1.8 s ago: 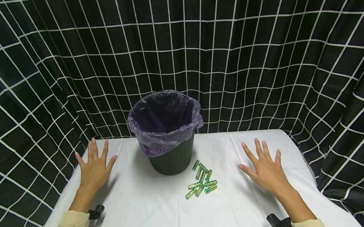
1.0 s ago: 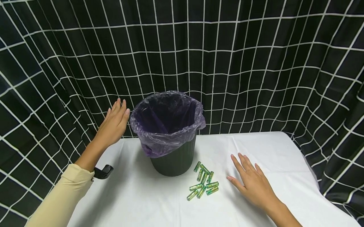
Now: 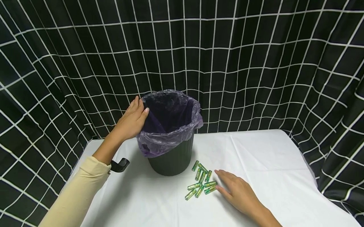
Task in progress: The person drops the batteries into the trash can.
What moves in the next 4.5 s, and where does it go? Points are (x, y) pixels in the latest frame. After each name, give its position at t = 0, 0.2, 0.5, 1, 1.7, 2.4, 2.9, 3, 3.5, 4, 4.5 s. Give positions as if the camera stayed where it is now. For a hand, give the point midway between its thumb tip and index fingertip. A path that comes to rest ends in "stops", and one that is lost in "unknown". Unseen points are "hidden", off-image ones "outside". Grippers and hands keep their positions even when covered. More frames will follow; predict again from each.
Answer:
green and gold battery: (210, 190) (210, 190) (210, 190) (211, 191) (212, 181) (212, 164) (209, 149) (207, 147) (202, 135) (193, 122) (187, 113)
right hand: (220, 172) (219, 175) (218, 182) (218, 184) (219, 175) (221, 159) (217, 146) (215, 143) (212, 133) (204, 121) (198, 113)

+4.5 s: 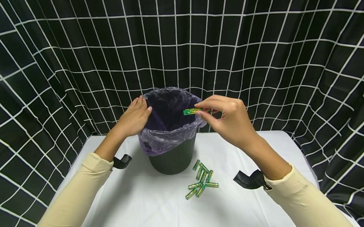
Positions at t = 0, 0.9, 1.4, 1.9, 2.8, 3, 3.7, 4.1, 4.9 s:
green and gold battery: (193, 111) (183, 107) (178, 113) hidden hidden hidden hidden hidden hidden
right hand: (204, 111) (193, 106) (186, 111) (186, 111) (207, 114) (212, 121) (221, 137) (222, 141) (223, 151)

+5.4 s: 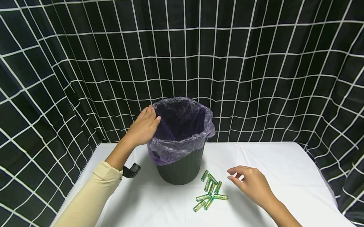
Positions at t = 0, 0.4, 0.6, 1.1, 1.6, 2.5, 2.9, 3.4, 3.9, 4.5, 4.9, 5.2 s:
green and gold battery: (221, 197) (221, 197) (221, 197) (221, 197) (220, 198) (223, 193) (223, 182) (224, 174) (216, 166) (213, 158) (210, 150) (209, 143)
right hand: (232, 169) (231, 177) (229, 181) (227, 188) (226, 191) (229, 186) (228, 177) (229, 169) (223, 162) (220, 154) (218, 148) (216, 141)

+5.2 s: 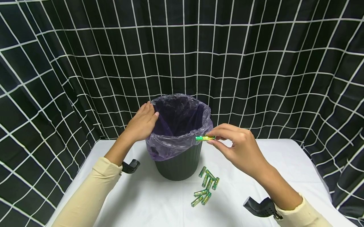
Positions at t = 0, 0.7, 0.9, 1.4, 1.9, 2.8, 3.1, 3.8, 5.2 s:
green and gold battery: (206, 138) (194, 124) (192, 120) (185, 117) (182, 123) hidden hidden hidden hidden
right hand: (214, 138) (203, 124) (201, 120) (195, 117) (189, 118) (198, 124) (207, 129) (227, 155) (222, 173)

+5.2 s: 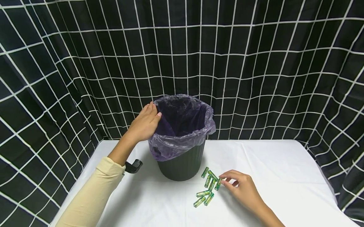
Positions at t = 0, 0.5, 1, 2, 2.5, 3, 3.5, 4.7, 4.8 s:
green and gold battery: (218, 185) (217, 184) (218, 186) (220, 191) (218, 189) (219, 181) (220, 174) (208, 150) (206, 145)
right hand: (225, 174) (224, 176) (224, 178) (225, 184) (223, 183) (224, 176) (225, 170) (216, 145) (214, 142)

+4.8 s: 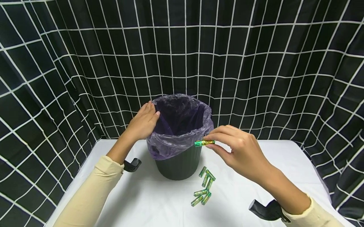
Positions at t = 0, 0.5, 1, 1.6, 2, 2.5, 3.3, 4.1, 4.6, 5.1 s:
green and gold battery: (205, 143) (192, 130) (188, 116) (186, 115) (183, 118) hidden hidden hidden hidden hidden
right hand: (213, 141) (200, 129) (196, 117) (193, 115) (192, 117) (193, 119) (204, 125) (211, 151) (214, 161) (216, 166)

